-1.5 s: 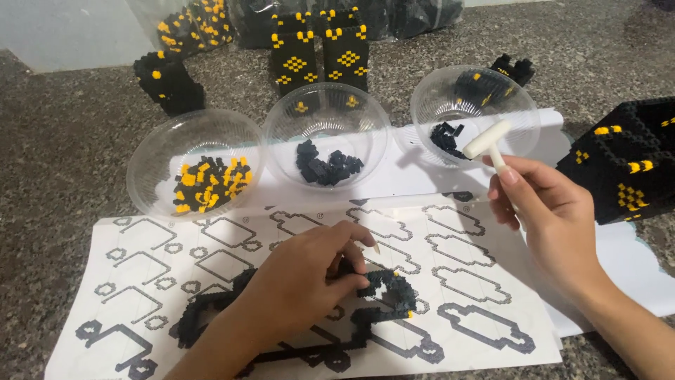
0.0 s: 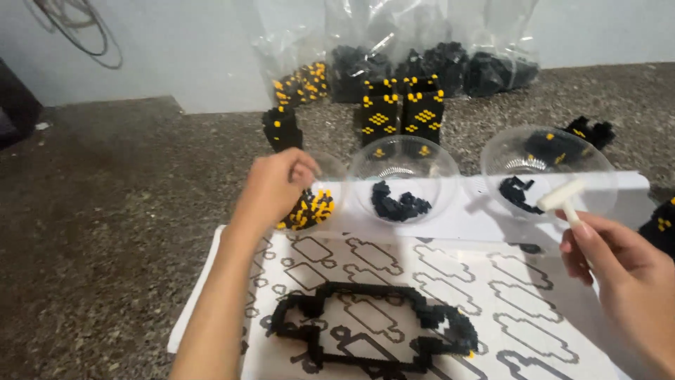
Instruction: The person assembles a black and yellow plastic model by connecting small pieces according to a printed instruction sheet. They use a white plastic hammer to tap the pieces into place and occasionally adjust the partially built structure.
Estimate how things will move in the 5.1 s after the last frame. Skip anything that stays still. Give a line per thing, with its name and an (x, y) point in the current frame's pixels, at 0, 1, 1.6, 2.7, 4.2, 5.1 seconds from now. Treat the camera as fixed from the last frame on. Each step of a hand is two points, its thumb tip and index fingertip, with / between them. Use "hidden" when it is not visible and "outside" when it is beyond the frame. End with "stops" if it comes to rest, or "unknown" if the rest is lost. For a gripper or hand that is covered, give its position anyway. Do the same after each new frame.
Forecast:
white plastic hammer: (570, 209) (568, 210) (567, 211) (522, 232) (543, 275) (524, 288)
left hand: (304, 177)/(318, 173) (313, 184)/(321, 178) (306, 175)/(317, 177) (448, 279)/(453, 266) (485, 275)/(499, 284) (474, 285)/(488, 269)
right hand: (580, 223)/(559, 213) (581, 229)/(564, 224) (579, 231)/(562, 221) (539, 249)/(521, 248) (521, 306)/(518, 298) (515, 300)/(522, 302)

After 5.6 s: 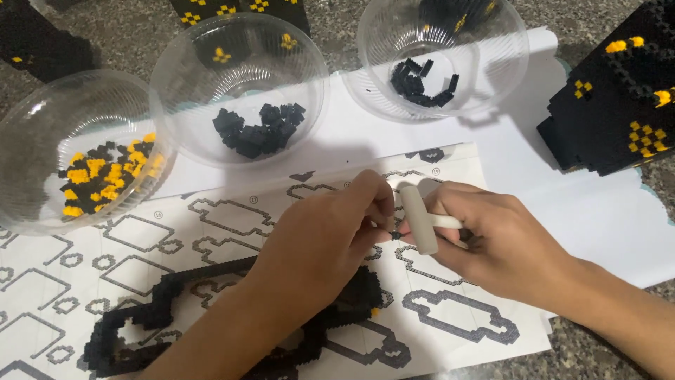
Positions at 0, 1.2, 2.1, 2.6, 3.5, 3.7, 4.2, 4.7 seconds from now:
white plastic hammer: (428, 221) (424, 219) (445, 192) (422, 216) (422, 211) (416, 220) (414, 207) (432, 182)
left hand: (381, 235)/(380, 216) (381, 236)/(381, 214) (379, 231)/(375, 219) (372, 229)/(370, 221) (211, 127)/(224, 76) (9, 118)/(48, 99) (102, 153)/(117, 143) (330, 205)/(349, 195)
right hand: (418, 237)/(422, 239) (419, 236)/(437, 235) (480, 215)/(481, 224) (461, 236)/(430, 207) (466, 230)/(422, 181) (455, 243)/(418, 194) (456, 234)/(420, 194) (451, 208)/(430, 203)

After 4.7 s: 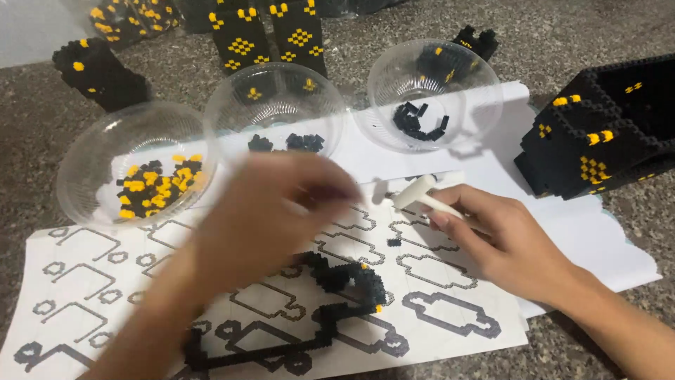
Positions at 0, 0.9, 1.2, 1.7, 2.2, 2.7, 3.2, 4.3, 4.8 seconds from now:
white plastic hammer: (426, 197) (416, 208) (415, 212) (411, 213) (410, 214) (410, 212) (410, 212) (413, 213) (418, 215)
left hand: (349, 206)/(363, 199) (374, 242)/(381, 214) (386, 245)/(382, 225) (385, 245)/(378, 223) (387, 243)/(379, 226) (385, 243)/(379, 225) (385, 238)/(383, 226) (388, 249)/(382, 224) (386, 243)/(381, 227)
right hand: (441, 218)/(425, 215) (409, 248)/(410, 231) (408, 249)/(405, 230) (405, 249)/(408, 231) (407, 249)/(412, 229) (407, 246)/(415, 229) (408, 245)/(420, 229) (406, 247)/(408, 231) (405, 250)/(409, 232)

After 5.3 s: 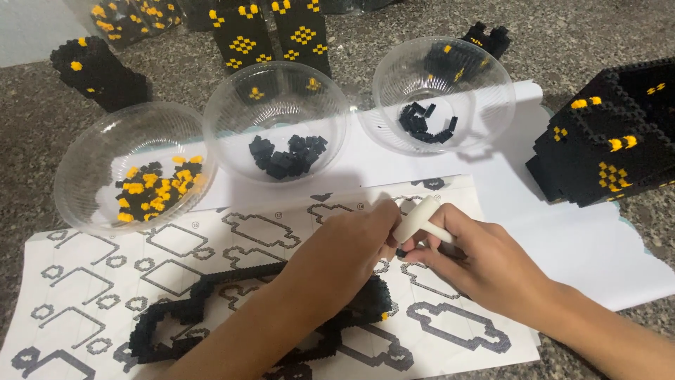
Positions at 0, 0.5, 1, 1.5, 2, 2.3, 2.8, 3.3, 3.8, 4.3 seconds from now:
white plastic hammer: (425, 224) (427, 224) (427, 223) (428, 215) (436, 200) (434, 207) (416, 230) (411, 231) (412, 230) (416, 221)
small black block piece: (401, 253) (402, 254) (401, 254) (398, 246) (398, 243) (393, 234) stops
left hand: (388, 241)/(383, 239) (376, 242)/(384, 238) (378, 245)/(392, 238) (386, 251)/(384, 227) (385, 245)/(381, 227) (378, 236)/(375, 223) (373, 236)/(373, 228) stops
right hand: (411, 260)/(414, 238) (412, 258)/(411, 235) (414, 258)/(420, 244) (413, 251)/(439, 243) (417, 259)/(418, 221) (458, 227)/(440, 212) (433, 254)/(408, 219) (434, 256)/(413, 216) (441, 255)/(417, 216) (453, 244)/(427, 207)

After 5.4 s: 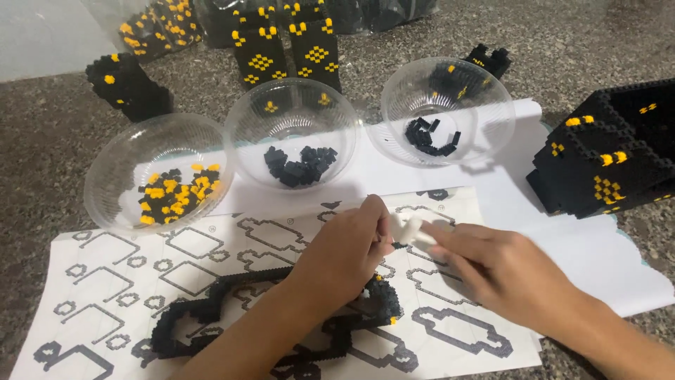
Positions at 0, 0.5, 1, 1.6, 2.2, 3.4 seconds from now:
white plastic hammer: (416, 234) (427, 219) (413, 235) (404, 235) stops
small black block piece: (399, 245) (399, 245) (324, 258) (336, 281) hidden (334, 280)
left hand: (381, 243)/(378, 239) (379, 243)/(382, 240) (314, 255)/(298, 251) (323, 297)/(333, 273) (322, 270)/(328, 270) (317, 283)/(325, 269)
right hand: (440, 259)/(423, 229) (452, 245)/(431, 214) (435, 254)/(424, 222) (360, 297)/(339, 244) (369, 283)/(348, 242) (369, 282)/(347, 247)

